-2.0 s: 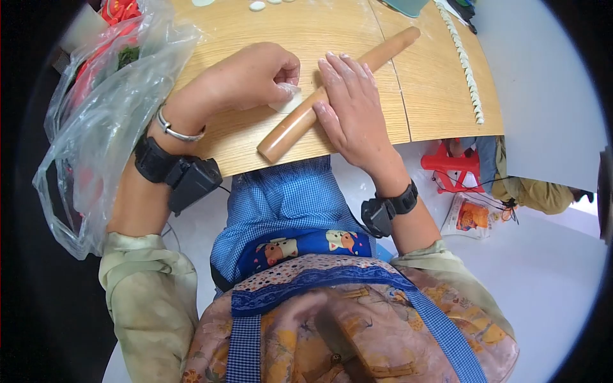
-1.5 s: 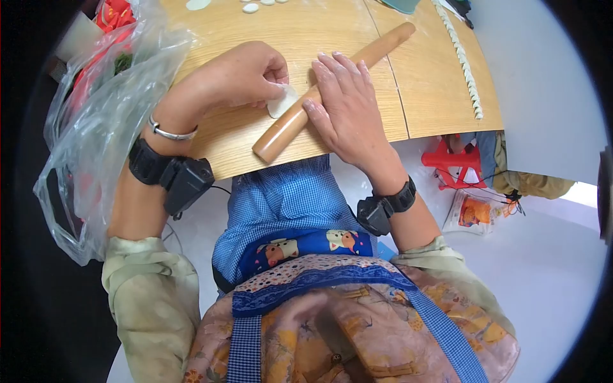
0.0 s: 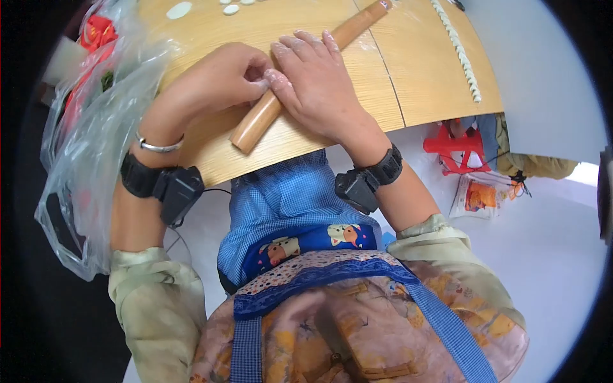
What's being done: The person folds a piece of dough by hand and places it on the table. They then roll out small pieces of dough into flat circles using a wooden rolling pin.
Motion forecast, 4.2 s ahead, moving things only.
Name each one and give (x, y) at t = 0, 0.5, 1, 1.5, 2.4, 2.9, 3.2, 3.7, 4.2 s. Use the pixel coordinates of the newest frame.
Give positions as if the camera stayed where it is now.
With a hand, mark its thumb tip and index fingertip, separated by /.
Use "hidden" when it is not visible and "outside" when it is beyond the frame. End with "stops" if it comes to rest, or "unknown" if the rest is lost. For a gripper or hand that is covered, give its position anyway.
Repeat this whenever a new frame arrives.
wooden rolling pin: (308, 69) (333, 71) (323, 60) (329, 64) (310, 70) (325, 91) (324, 89) (305, 81) (321, 89)
flat round dough wrapper: (265, 84) (264, 95) (247, 85) (258, 89) (263, 87) (265, 99) (276, 94) (267, 88) (272, 87)
left hand: (263, 86)/(263, 84) (259, 88)/(261, 84) (255, 92)/(254, 90) (259, 90)/(260, 86) (267, 87)/(266, 86) (262, 94)/(266, 89) (272, 92)/(269, 82) (271, 71)/(266, 85) (269, 82)/(268, 77)
right hand: (268, 77)/(282, 46) (293, 106)/(308, 62) (262, 85)/(279, 53) (269, 94)/(291, 58) (271, 88)/(286, 55) (310, 118)/(318, 71) (303, 116)/(315, 70) (276, 86)/(287, 51) (308, 112)/(318, 71)

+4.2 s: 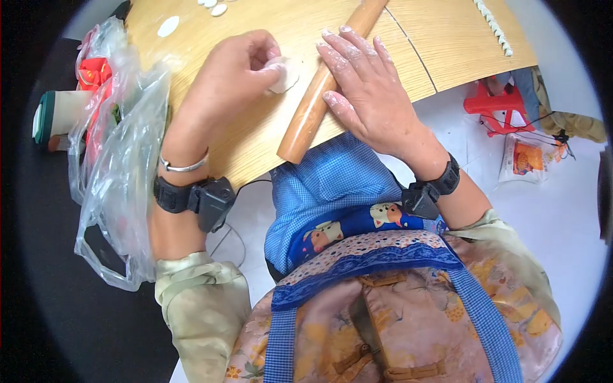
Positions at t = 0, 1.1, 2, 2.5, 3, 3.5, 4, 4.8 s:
wooden rolling pin: (333, 67) (333, 77) (328, 71) (304, 62) (328, 70) (325, 70) (310, 64) (338, 59)
left hand: (277, 71)/(275, 66) (280, 75)/(277, 78) (277, 72)/(275, 72) (271, 61)/(270, 78) (275, 78)/(276, 68) (274, 82)/(277, 73) (277, 76)/(277, 76) (270, 81)/(274, 71)
right hand: (324, 94)/(324, 48) (321, 100)/(325, 49) (322, 91)/(320, 48) (279, 72)/(287, 34) (317, 87)/(318, 46) (310, 85)/(313, 46) (286, 71)/(293, 33) (320, 91)/(318, 47)

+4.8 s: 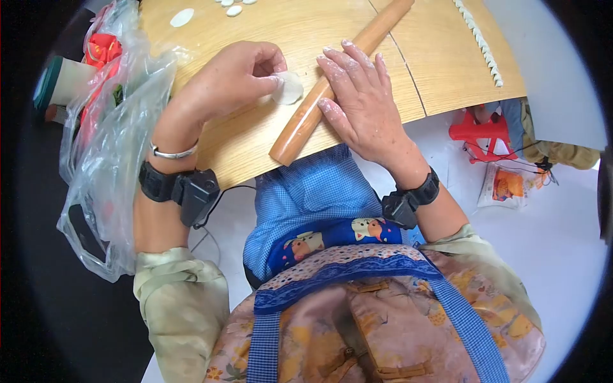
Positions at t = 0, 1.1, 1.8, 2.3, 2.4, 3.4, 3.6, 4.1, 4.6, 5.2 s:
wooden rolling pin: (342, 75) (343, 80) (315, 63) (346, 82) (343, 82) (342, 80) (344, 81) (340, 79) (319, 62) (341, 78)
flat round dough wrapper: (285, 87) (282, 91) (270, 82) (285, 82) (279, 89) (280, 85) (276, 82) (277, 95) (271, 79) (273, 94)
left hand: (274, 86)/(279, 78) (276, 86)/(275, 80) (274, 57)/(267, 75) (280, 76)/(273, 75) (278, 73)/(270, 77) (274, 75)/(270, 69) (276, 77)/(275, 69) (280, 79)/(270, 84) (274, 57)/(263, 84) (278, 87)/(278, 75)
right hand: (320, 103)/(325, 61) (327, 107)/(330, 67) (279, 71)/(290, 50) (325, 110)/(326, 73) (320, 107)/(320, 71) (326, 94)/(324, 67) (333, 95)/(325, 66) (318, 91)/(319, 61) (281, 57)/(286, 38) (325, 95)/(325, 60)

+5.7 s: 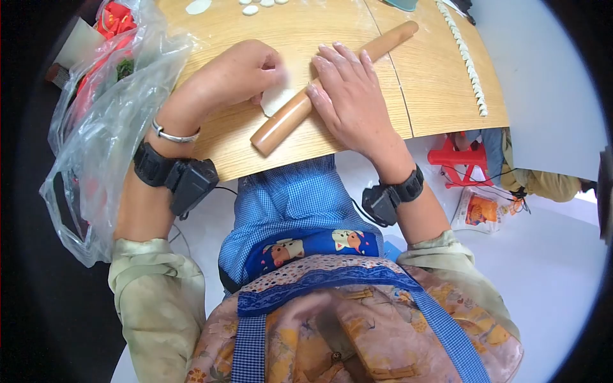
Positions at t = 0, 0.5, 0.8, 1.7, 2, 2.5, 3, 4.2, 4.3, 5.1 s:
wooden rolling pin: (335, 85) (323, 73) (338, 88) (329, 80) (345, 95) (342, 92) (321, 67) (348, 91) (348, 90) (356, 82)
flat round dough wrapper: (277, 98) (281, 74) (277, 100) (275, 94) (279, 102) (274, 94) (268, 78) (276, 90) (290, 91) outside
left hand: (285, 76)/(274, 85) (282, 66)/(272, 80) (277, 87)/(271, 83) (283, 78)/(270, 85) (280, 93)/(277, 88) (290, 70)/(280, 79) (288, 49)/(269, 75) (271, 85)/(265, 83) (279, 87)/(277, 83) (191, 0)/outside
right hand: (309, 89)/(319, 60) (288, 59)/(294, 36) (317, 94)/(325, 58) (298, 78)/(310, 45) (329, 116)/(342, 72) (321, 108)/(334, 68) (282, 53)/(291, 40) (338, 108)/(343, 75) stops

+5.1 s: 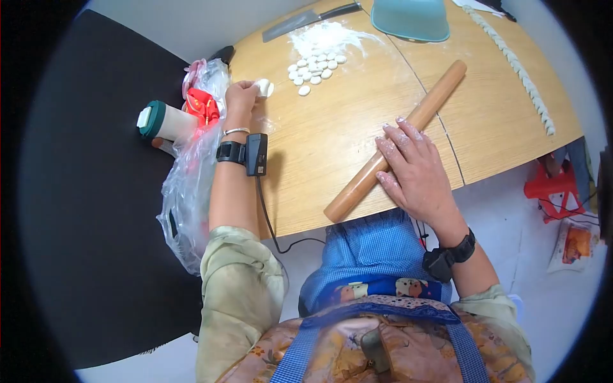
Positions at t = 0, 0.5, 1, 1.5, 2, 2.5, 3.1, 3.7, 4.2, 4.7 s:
left hand: (258, 86)/(258, 84) (253, 86)/(247, 81) (318, 64)/(308, 46) (324, 80)/(316, 62) (312, 63)/(308, 61) (343, 73)/(325, 50) (311, 54)/(321, 53) (307, 77)/(304, 74) (336, 95)/(315, 88) (353, 78)/(329, 45)

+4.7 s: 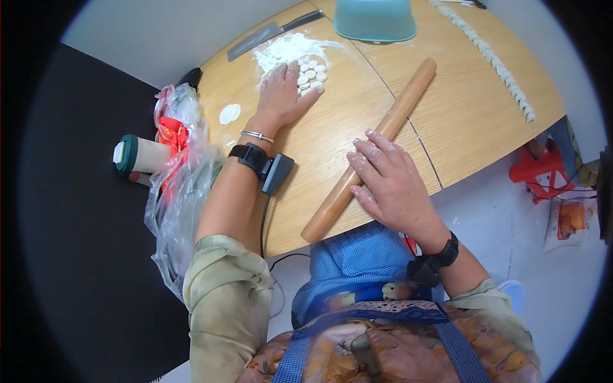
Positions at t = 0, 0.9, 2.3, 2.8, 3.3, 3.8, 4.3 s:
wooden rolling pin: (373, 151) (373, 151) (364, 158) (351, 152) (352, 152) (350, 156) (348, 160)
small dough piece: hidden (294, 82) (301, 188) (297, 192) (297, 188) (300, 191) (296, 193)
left hand: (319, 91)/(292, 58) (299, 80)/(295, 76) (302, 186)/(302, 181) (300, 191)/(298, 186) (300, 190)/(296, 186) (296, 193)/(293, 189) (296, 191)/(291, 187)

